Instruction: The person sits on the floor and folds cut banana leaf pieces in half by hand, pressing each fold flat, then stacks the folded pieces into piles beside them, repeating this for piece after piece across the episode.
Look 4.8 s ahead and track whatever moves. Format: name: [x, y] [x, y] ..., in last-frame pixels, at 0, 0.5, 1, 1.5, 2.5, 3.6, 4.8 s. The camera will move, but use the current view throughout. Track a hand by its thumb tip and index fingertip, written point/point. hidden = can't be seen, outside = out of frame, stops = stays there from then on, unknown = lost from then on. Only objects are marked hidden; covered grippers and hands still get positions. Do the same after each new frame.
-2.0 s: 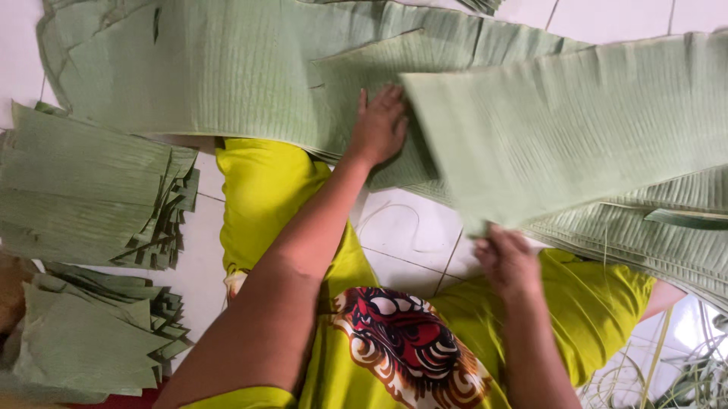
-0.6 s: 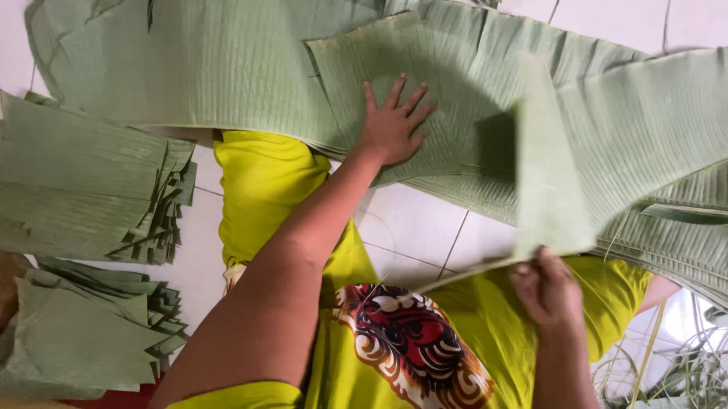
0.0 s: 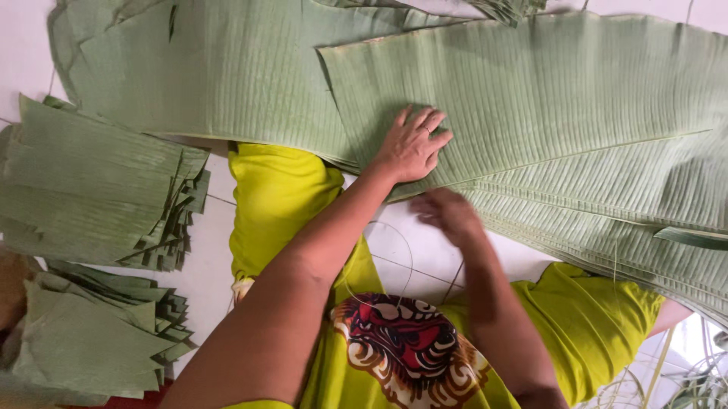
long banana leaf strip: [523, 105] [573, 110] [586, 169] [486, 107] [559, 206] [507, 143] [107, 118]
left hand: [436, 154]/[450, 134] [437, 160]/[444, 130] [431, 153]/[439, 116] [434, 141]/[447, 116] [434, 147]/[437, 114] [432, 153]/[439, 121] [91, 156]/[52, 136]
right hand: [435, 187]/[424, 191] [495, 188]/[489, 189] [534, 263]/[527, 271] [401, 198]/[395, 203] [520, 269]/[516, 275] [477, 190]/[470, 190] [450, 226]/[456, 218]

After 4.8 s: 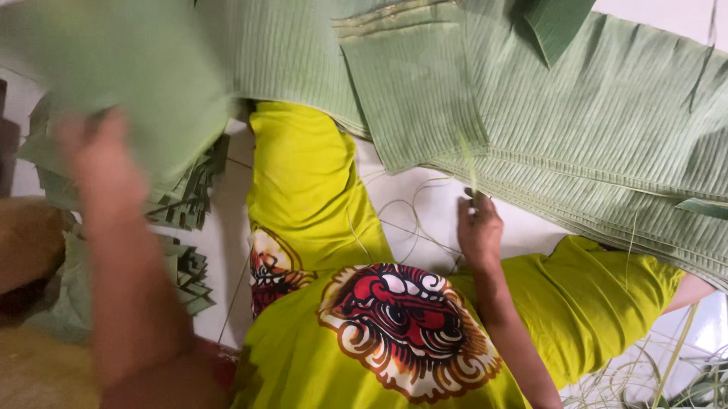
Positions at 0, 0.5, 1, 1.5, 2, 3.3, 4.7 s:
long banana leaf strip: [136, 80] [125, 132] stops
stack of cut banana leaf pieces: [412, 85] [412, 85] [412, 85] [412, 85] [416, 92] [429, 131] outside
single banana leaf piece with dark glossy side: [557, 25] [557, 25] [557, 25] [557, 25] outside [572, 105] [572, 105]
left hand: [122, 117]/[88, 98] [73, 274]/[18, 269] [410, 134]/[422, 104] [402, 112]/[395, 85] [393, 144]/[363, 119] [389, 145]/[395, 136] outside
right hand: [463, 200]/[469, 193] [404, 209]/[419, 198] [494, 253]/[488, 245] [660, 319]/[705, 321] [537, 43]/outside [506, 155]/[468, 151] outside

